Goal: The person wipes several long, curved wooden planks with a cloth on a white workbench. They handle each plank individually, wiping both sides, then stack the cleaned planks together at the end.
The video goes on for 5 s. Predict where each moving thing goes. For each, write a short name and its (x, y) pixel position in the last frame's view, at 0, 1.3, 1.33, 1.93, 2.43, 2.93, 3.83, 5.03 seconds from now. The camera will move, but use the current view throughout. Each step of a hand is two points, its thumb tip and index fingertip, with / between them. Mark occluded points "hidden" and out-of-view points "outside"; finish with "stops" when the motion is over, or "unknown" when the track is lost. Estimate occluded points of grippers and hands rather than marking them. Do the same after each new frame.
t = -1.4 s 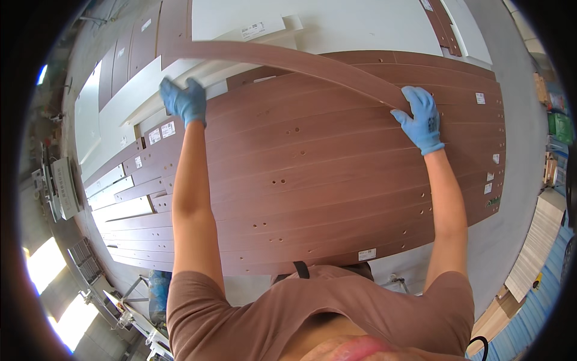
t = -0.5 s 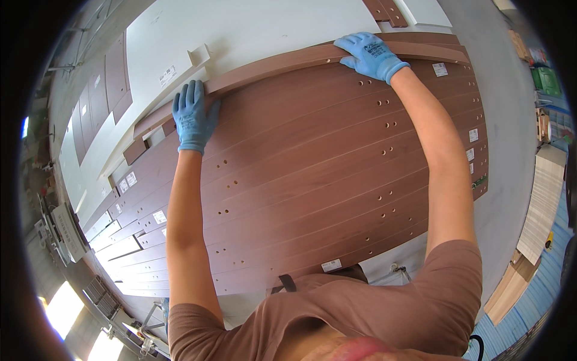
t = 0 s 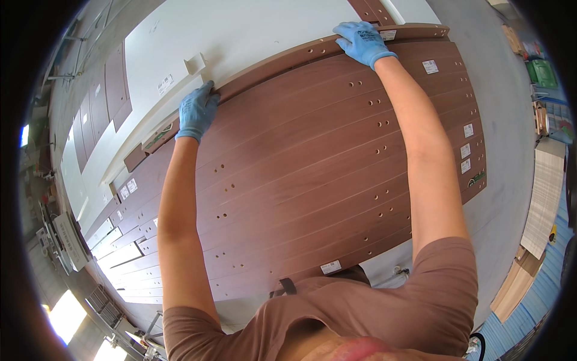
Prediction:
long brown wooden plank: (273, 67) (289, 68) (289, 68) (266, 79) (267, 75) (267, 75) (267, 75) hidden
left hand: (215, 94)/(212, 80) (241, 90)/(225, 77) (241, 90)/(225, 77) (242, 91)/(227, 77) (243, 89)/(227, 76) (246, 87)/(228, 75) (213, 263)/(192, 258) (262, 339)/(266, 337)
right hand: (337, 38)/(337, 30) (344, 44)/(347, 34) (344, 44)/(346, 33) (294, 35)/(298, 32) (282, 41)/(284, 41) (482, 153)/(482, 151) (331, 197)/(334, 191) (225, 323)/(222, 319)

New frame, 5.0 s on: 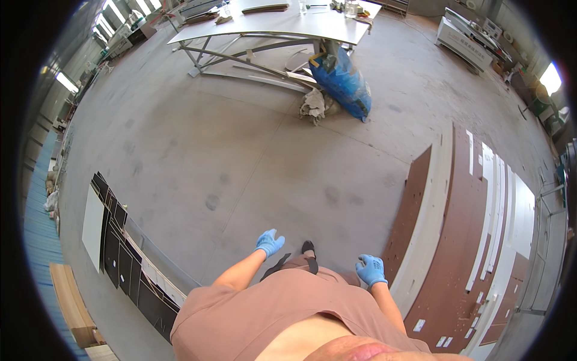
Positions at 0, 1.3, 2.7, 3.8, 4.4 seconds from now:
beige cloth rag: (224, 19) (224, 19) (232, 20) (244, 11) (256, 13)
left hand: (283, 238)/(274, 231) (219, 98)/(218, 103) (229, 24)/(230, 25) (246, 13)/(251, 14) (251, 21)/(257, 17)
right hand: (357, 264)/(360, 259) (276, 70)/(278, 72) (231, 26)/(232, 26) (244, 14)/(247, 17) (262, 16)/(261, 20)

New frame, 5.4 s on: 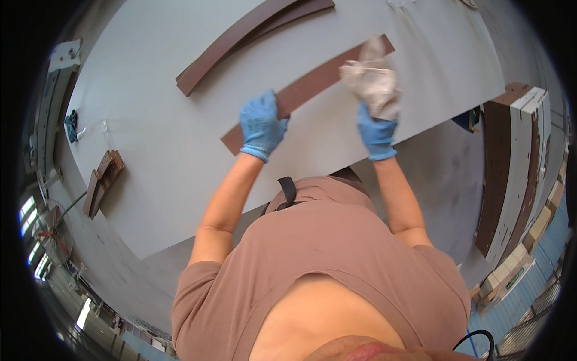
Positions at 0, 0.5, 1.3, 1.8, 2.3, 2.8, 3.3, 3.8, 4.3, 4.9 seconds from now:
beige cloth rag: (372, 83) (393, 69) (437, 72) (220, 120) (379, 20) (263, 198) (268, 139) (309, 68) (308, 55) (302, 66)
short brown plank with label and end holes: (308, 86) (327, 111) (331, 110) (168, 104) (188, 142) (203, 136) (287, 123) (285, 131) stops
left hand: (285, 115)/(272, 91) (302, 142)/(294, 118) (305, 139)/(312, 147) (166, 151)/(202, 126) (176, 185)/(218, 170) (187, 174)/(227, 165) (259, 158)/(287, 160) (259, 153)/(289, 156) (262, 153)/(289, 156) (262, 160)/(288, 163)
right hand: (358, 103)/(368, 90) (399, 74)/(399, 67) (437, 70)/(442, 67) (256, 123)/(259, 119) (359, 27)/(355, 26) (267, 184)/(261, 176) (287, 133)/(275, 123) (319, 90)/(313, 80) (314, 60)/(309, 46) (318, 65)/(310, 54)

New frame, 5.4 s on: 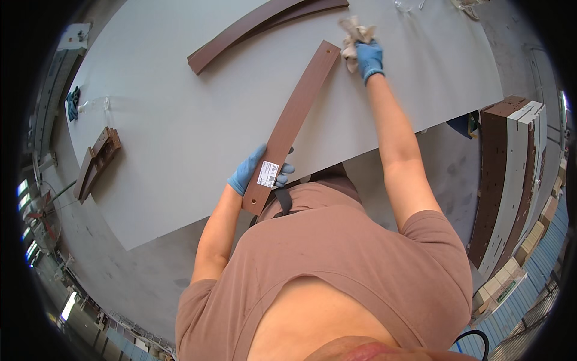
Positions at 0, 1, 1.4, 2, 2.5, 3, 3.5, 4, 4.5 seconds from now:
beige cloth rag: (355, 40) (314, 48) (303, 99) (404, 108) (448, 100) (246, 176) (453, 176) (368, 41) (351, 130)
short brown plank with label and end holes: (294, 116) (291, 117) (289, 124) (335, 106) (369, 101) (222, 53) (217, 92) (285, 73) (336, 103)
left hand: (266, 141)/(291, 150) (267, 145)/(292, 153) (261, 146)/(282, 158) (288, 133)/(295, 147) (308, 130)/(303, 139) (214, 124)/(229, 119) (212, 147)/(229, 142) (248, 126)/(260, 129) (296, 118)/(296, 126)
right hand: (354, 37)/(353, 36) (323, 58)/(321, 48) (323, 102)/(317, 88) (420, 109)/(409, 101) (452, 97)/(452, 95) (253, 175)/(248, 174) (453, 157)/(453, 153) (361, 52)/(364, 49) (359, 133)/(351, 128)

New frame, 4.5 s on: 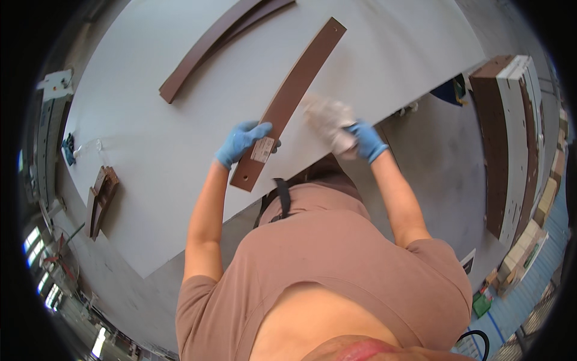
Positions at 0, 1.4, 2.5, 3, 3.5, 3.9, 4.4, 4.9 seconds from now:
beige cloth rag: (331, 124) (367, 63) (372, 42) (369, 42) (365, 40) (374, 36) (384, 33) (375, 34)
short brown plank with label and end holes: (286, 100) (383, 18) stops
left hand: (268, 124)/(273, 131) (369, 65)/(355, 57) (379, 48)/(366, 46) (359, 37)/(356, 42) (349, 16)/(358, 19) (352, 17)/(354, 21) (334, 29)/(318, 33) (357, 25)/(361, 29)
right hand: (338, 125)/(330, 122) (384, 57)/(366, 62) (388, 50)/(374, 47) (387, 43)/(376, 48) (401, 48)/(386, 48) (396, 39)/(385, 35) (409, 35)/(402, 33) (383, 29)/(378, 28)

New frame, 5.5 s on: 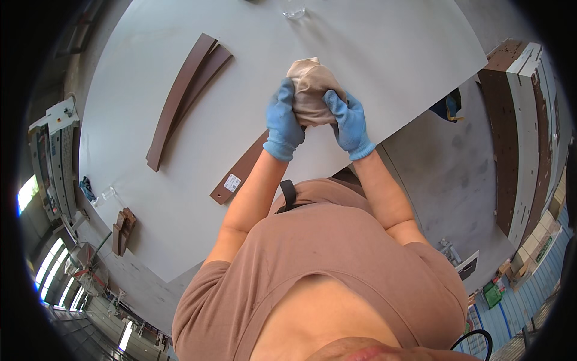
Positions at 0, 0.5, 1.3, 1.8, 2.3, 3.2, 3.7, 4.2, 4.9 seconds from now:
beige cloth rag: (314, 91) (329, 87) (313, 86) (317, 86) (362, 69) (351, 92) (345, 104) (342, 109) (348, 102)
clear plastic bottle with white cap: (293, 9) (293, 9) (293, 9) (293, 9) outside (314, 136) (311, 153) (305, 151) (268, 44)
left hand: (286, 81)/(304, 79) (292, 79)/(273, 77) (286, 73)/(303, 74) (300, 65)/(281, 69) outside (327, 105)/(337, 119) (325, 124)/(331, 142) (321, 125)/(322, 142) (284, 49)/(261, 32)
right hand: (327, 93)/(318, 87) (348, 89)/(336, 80) (324, 90)/(330, 73) (332, 84)/(317, 78) (380, 67)/(370, 60) (378, 89)/(352, 87) (374, 98)/(346, 97) (371, 97)/(342, 98) (377, 89)/(351, 87)

